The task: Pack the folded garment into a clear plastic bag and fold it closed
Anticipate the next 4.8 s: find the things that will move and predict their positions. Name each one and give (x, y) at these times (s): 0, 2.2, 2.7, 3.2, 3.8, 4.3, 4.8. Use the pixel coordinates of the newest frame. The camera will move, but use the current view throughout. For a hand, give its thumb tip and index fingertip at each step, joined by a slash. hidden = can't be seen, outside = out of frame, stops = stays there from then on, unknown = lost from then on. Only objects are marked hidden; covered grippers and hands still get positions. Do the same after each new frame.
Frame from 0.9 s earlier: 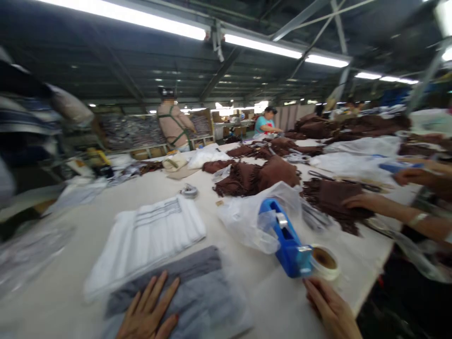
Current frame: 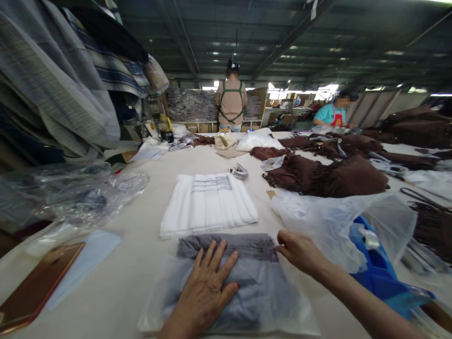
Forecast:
gray folded garment in clear plastic bag: (230, 285) (226, 279) (229, 282) (221, 283) (231, 276) (228, 276) (224, 308)
left hand: (232, 284)/(237, 255) (177, 272)/(190, 257) (178, 280)/(187, 254) (176, 287)/(188, 253) (165, 282)/(176, 255) (146, 293)/(151, 273) unknown
right hand: (272, 252)/(275, 252) outside (198, 303)/(211, 315) (198, 267)/(204, 265) (199, 331)/(186, 311) (246, 294)/(226, 283) (257, 304)/(251, 307)

